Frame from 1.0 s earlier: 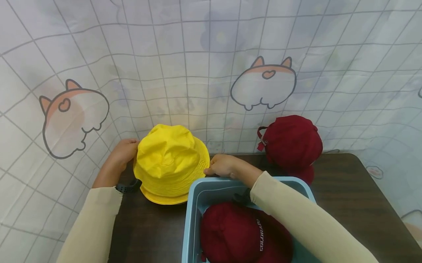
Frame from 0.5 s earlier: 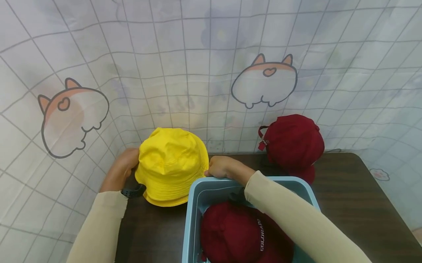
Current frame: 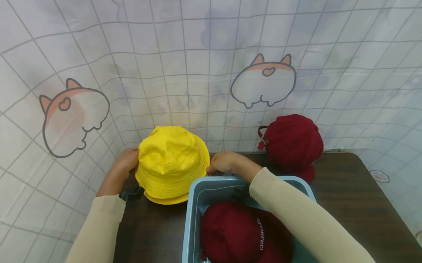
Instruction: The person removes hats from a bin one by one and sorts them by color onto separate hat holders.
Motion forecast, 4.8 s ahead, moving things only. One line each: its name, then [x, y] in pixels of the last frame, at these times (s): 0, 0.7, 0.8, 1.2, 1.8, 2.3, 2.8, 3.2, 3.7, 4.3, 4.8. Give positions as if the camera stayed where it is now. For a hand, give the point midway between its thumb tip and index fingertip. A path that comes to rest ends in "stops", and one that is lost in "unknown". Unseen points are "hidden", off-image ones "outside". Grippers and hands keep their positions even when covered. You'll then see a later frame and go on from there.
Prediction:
dark red baseball cap: [242, 233] [242, 233] [242, 233] [242, 233] [243, 235] [244, 238] [244, 236] [245, 229] [255, 220] [281, 156] [320, 101]
right hand: [208, 171] [219, 160] [221, 167] [223, 198] [219, 227] [222, 232] [232, 228] [245, 218] [264, 193] [310, 128] [353, 63]

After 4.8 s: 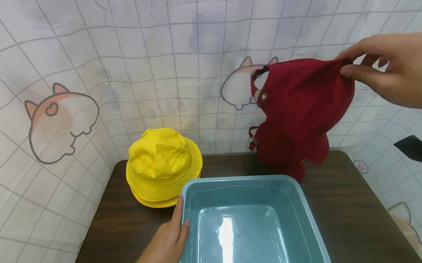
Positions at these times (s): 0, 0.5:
right hand: [334, 66] [322, 70]

